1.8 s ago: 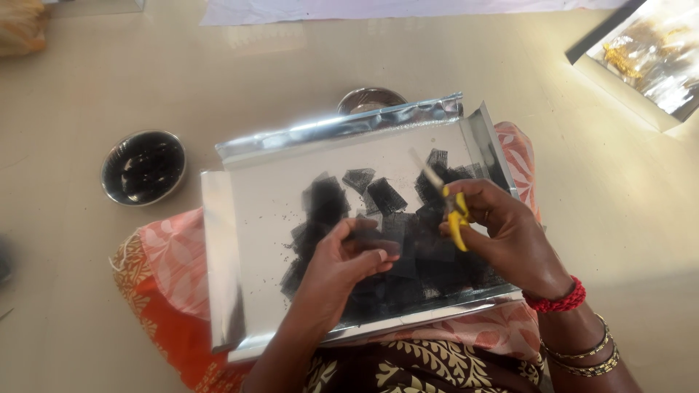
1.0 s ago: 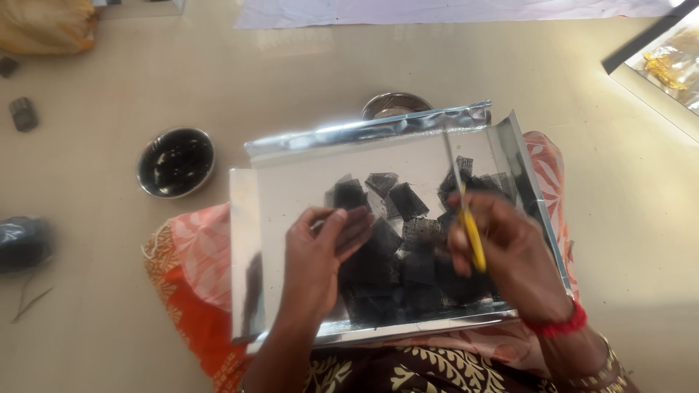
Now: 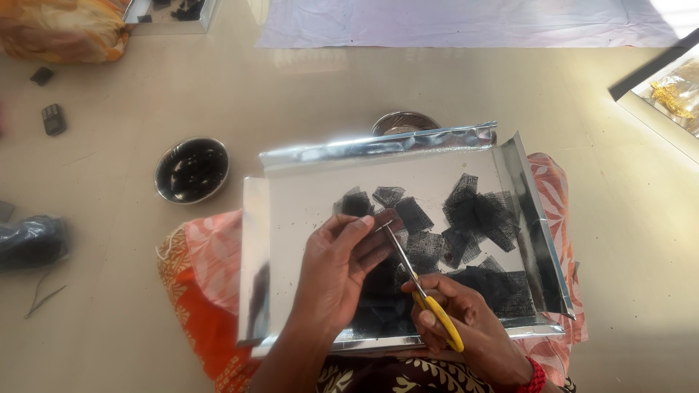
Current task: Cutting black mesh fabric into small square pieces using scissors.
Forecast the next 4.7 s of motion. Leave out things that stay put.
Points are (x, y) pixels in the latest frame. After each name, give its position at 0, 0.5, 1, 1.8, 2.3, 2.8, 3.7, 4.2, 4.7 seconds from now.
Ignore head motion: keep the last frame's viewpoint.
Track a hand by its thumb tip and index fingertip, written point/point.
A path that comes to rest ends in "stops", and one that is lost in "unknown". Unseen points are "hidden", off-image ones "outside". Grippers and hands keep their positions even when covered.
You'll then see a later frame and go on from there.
yellow-handled scissors: (423, 294) (421, 291) (420, 290) (420, 283) (465, 256) (538, 233) (506, 246) (509, 241) (510, 240)
small black mesh piece: (377, 238) (378, 239) (376, 239) (388, 244) (411, 245) hidden hidden hidden hidden
pile of black mesh pieces: (426, 267) (426, 267) (426, 267) (426, 267) (426, 267) (405, 265) (392, 260) (397, 272) (408, 254)
left hand: (368, 223)/(364, 220) (367, 223)/(365, 220) (366, 222)/(365, 221) (378, 232)/(371, 231) (396, 237)/(401, 237) (376, 315)/(366, 258) (336, 250)/(339, 241) (375, 322)/(363, 260) (376, 259)/(381, 252)
right hand: (420, 311)/(406, 290) (417, 308)/(405, 286) (416, 311)/(404, 287) (414, 299)/(403, 279) (470, 264)/(447, 258) (530, 240)/(519, 231) (494, 258)/(493, 240) (492, 257)/(495, 234) (494, 257)/(498, 231)

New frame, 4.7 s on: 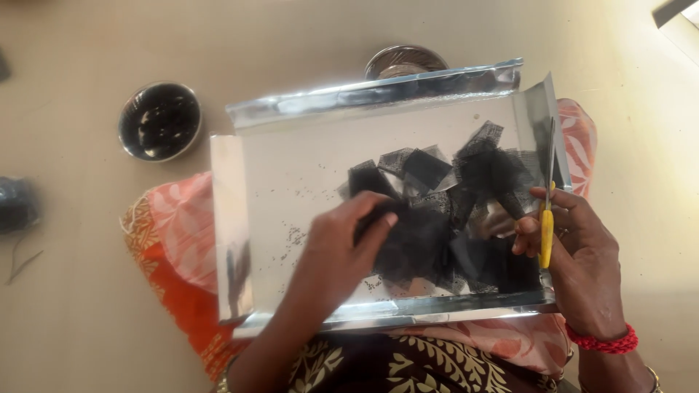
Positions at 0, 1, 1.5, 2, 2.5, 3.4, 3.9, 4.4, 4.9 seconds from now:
yellow-handled scissors: (548, 204) (515, 204) (505, 208) (489, 187) (504, 184) (471, 196) (447, 212) (474, 191) (495, 167)
pile of black mesh pieces: (437, 227) (410, 229) (421, 218) (432, 238) stops
black mesh piece: hidden hidden (396, 205) (433, 216) (429, 217) (434, 215) (430, 210) (428, 218) (420, 228)
left hand: (390, 224)/(395, 215) (345, 206)/(343, 187) (377, 196)/(379, 191) (410, 220)/(413, 219) (417, 227)/(422, 203) (427, 230)/(416, 202) (419, 213)/(414, 205) (408, 221)/(410, 222) (407, 246)/(422, 221)
right hand: (527, 224)/(533, 193) (495, 224)/(504, 192) (491, 228)/(493, 194) (461, 223)/(475, 178) (480, 211)/(490, 173) (450, 234)/(459, 189) (438, 237)/(448, 197) (449, 227)/(461, 184) (471, 198)/(479, 158)

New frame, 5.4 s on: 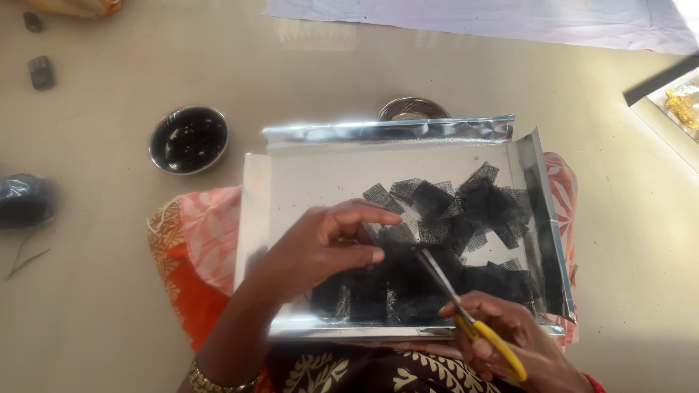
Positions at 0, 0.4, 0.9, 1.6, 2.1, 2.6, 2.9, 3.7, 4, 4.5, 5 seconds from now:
yellow-handled scissors: (464, 314) (451, 314) (448, 309) (448, 308) (477, 290) (555, 245) (549, 249) (529, 248) (521, 251) (532, 243) (499, 207)
black mesh piece: (395, 245) (409, 263) (415, 264) (421, 268) (399, 256) hidden hidden hidden hidden hidden hidden
black mesh piece: hidden hidden hidden hidden hidden hidden hidden hidden hidden (436, 214) (447, 228)
left hand: (381, 257)/(399, 226) (396, 282)/(420, 247) (402, 284)/(427, 250) (407, 290)/(434, 255) (380, 264)/(395, 243) (412, 204)/(413, 185) (442, 206)/(431, 187) (422, 228)/(406, 220) (418, 216)/(414, 203) (426, 198)/(421, 210) (431, 224)/(429, 226)
right hand: (475, 343)/(449, 317) (453, 340)/(435, 313) (446, 340)/(433, 308) (443, 337)/(432, 307) (470, 320)/(461, 290) (538, 252)/(533, 234) (535, 256)/(532, 239) (510, 264)/(516, 232) (502, 269)/(512, 236) (508, 255)/(521, 222) (473, 228)/(483, 198)

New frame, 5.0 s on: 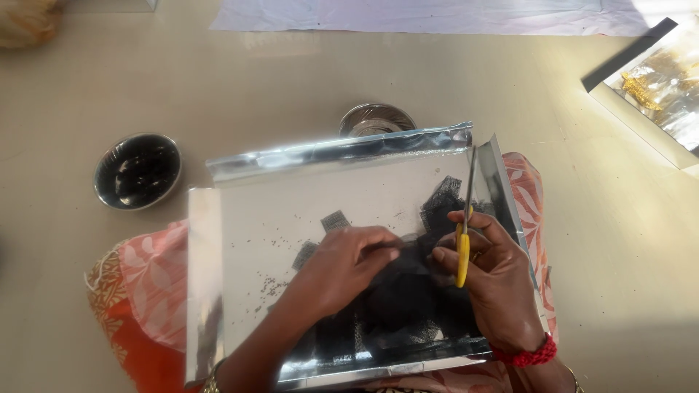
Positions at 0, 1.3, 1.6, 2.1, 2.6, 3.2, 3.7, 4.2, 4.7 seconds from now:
yellow-handled scissors: (465, 229) (430, 247) (442, 237) (430, 247) (452, 240) (434, 241) (443, 236) (436, 239) (451, 236)
black mesh piece: (413, 255) (409, 254) (413, 254) (400, 263) (396, 259) (400, 262) (400, 271) (405, 252) (411, 266)
left hand: (396, 255)/(395, 253) (403, 271)/(401, 250) (400, 259)/(407, 252) (387, 258)/(394, 260) (385, 250)/(383, 255) (390, 256)/(392, 256) (389, 258)/(391, 260) (399, 258)/(398, 262) (398, 253)/(401, 254)
right hand: (440, 254)/(449, 219) (417, 278)/(422, 233) (423, 270)/(429, 225) (417, 277)/(424, 233) (431, 268)/(449, 226) (416, 269)/(428, 232) (425, 263)/(434, 229) (416, 267)/(433, 230) (429, 261)/(436, 226)

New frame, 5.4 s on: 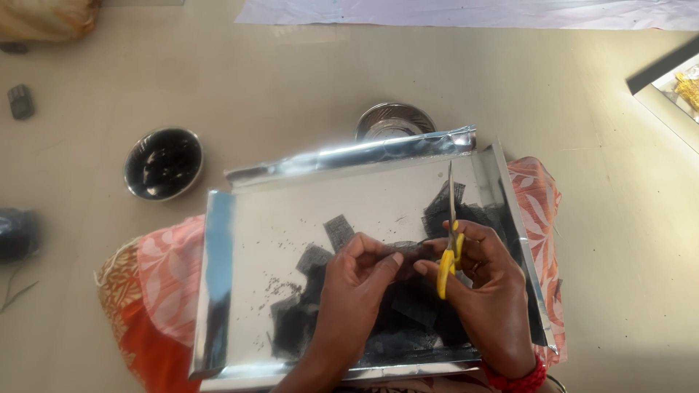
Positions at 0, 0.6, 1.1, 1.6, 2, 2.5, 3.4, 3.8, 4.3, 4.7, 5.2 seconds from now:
yellow-handled scissors: (451, 240) (439, 256) (456, 255) (461, 252) (457, 249) (485, 246) (454, 260) (470, 252) (449, 244) (525, 234) (489, 239)
pile of black mesh pieces: (399, 299) (399, 299) (399, 299) (399, 299) (399, 299) (399, 299) (399, 299) (388, 283) (388, 276) (387, 268) (397, 261)
black mesh piece: (407, 257) (404, 258) (406, 275) (415, 276) (413, 281) (404, 289) hidden hidden hidden hidden hidden
left hand: (398, 257)/(395, 260) (393, 257)/(394, 261) (393, 263)/(395, 266) (398, 268)/(397, 272) (403, 272)/(397, 281) (388, 283)/(384, 284) (375, 286)/(371, 265) (368, 321)/(329, 248) (374, 266)/(378, 233) (306, 267)/(301, 240) (397, 340)/(401, 304)
right hand: (425, 269)/(447, 225) (417, 282)/(437, 244) (428, 279)/(445, 241) (433, 282)/(440, 243) (430, 279)/(438, 239) (457, 272)/(469, 237) (440, 285)/(447, 247) (471, 279)/(472, 251) (428, 268)/(439, 226) (499, 255)/(522, 221) (482, 266)/(488, 228)

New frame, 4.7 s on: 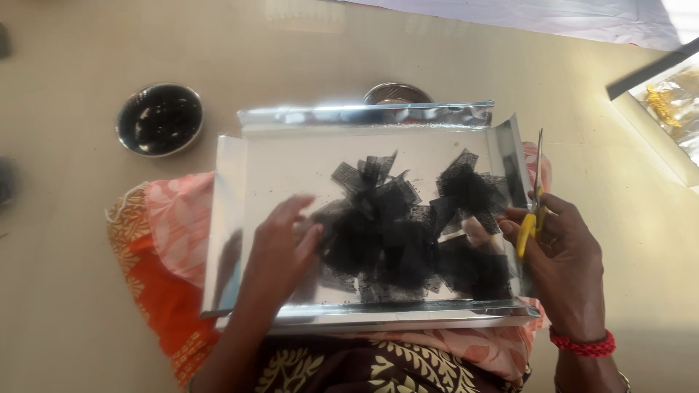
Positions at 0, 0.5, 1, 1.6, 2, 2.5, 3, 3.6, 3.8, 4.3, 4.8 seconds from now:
yellow-handled scissors: (535, 207) (500, 213) (482, 221) (472, 228) (446, 234) (458, 231) (498, 223) (494, 223) (494, 221) (431, 249) (491, 177)
pile of black mesh pieces: (402, 235) (404, 234) (407, 237) (408, 242) (408, 242) (408, 242) (411, 239) (406, 241) (404, 241) (387, 240) (398, 242)
black mesh piece: hidden hidden hidden (368, 233) (402, 240) (381, 236) hidden hidden hidden hidden hidden
left hand: (320, 231)/(315, 205) (401, 308)/(405, 275) (332, 224)/(316, 208) (346, 222)/(339, 228) (382, 236)/(384, 216) (368, 228)/(374, 221) (350, 244)/(336, 209) (364, 233)/(367, 224) (329, 235)/(329, 231) (344, 249)/(333, 228) (359, 258)/(348, 224)
right hand: (511, 226)/(531, 197) (491, 237)/(500, 202) (477, 248)/(483, 208) (462, 255)/(467, 219) (427, 262)/(435, 223) (441, 261)/(446, 222) (488, 244)/(502, 212) (490, 247)/(502, 211) (491, 244)/(501, 209) (436, 269)/(436, 231) (488, 196)/(495, 171)

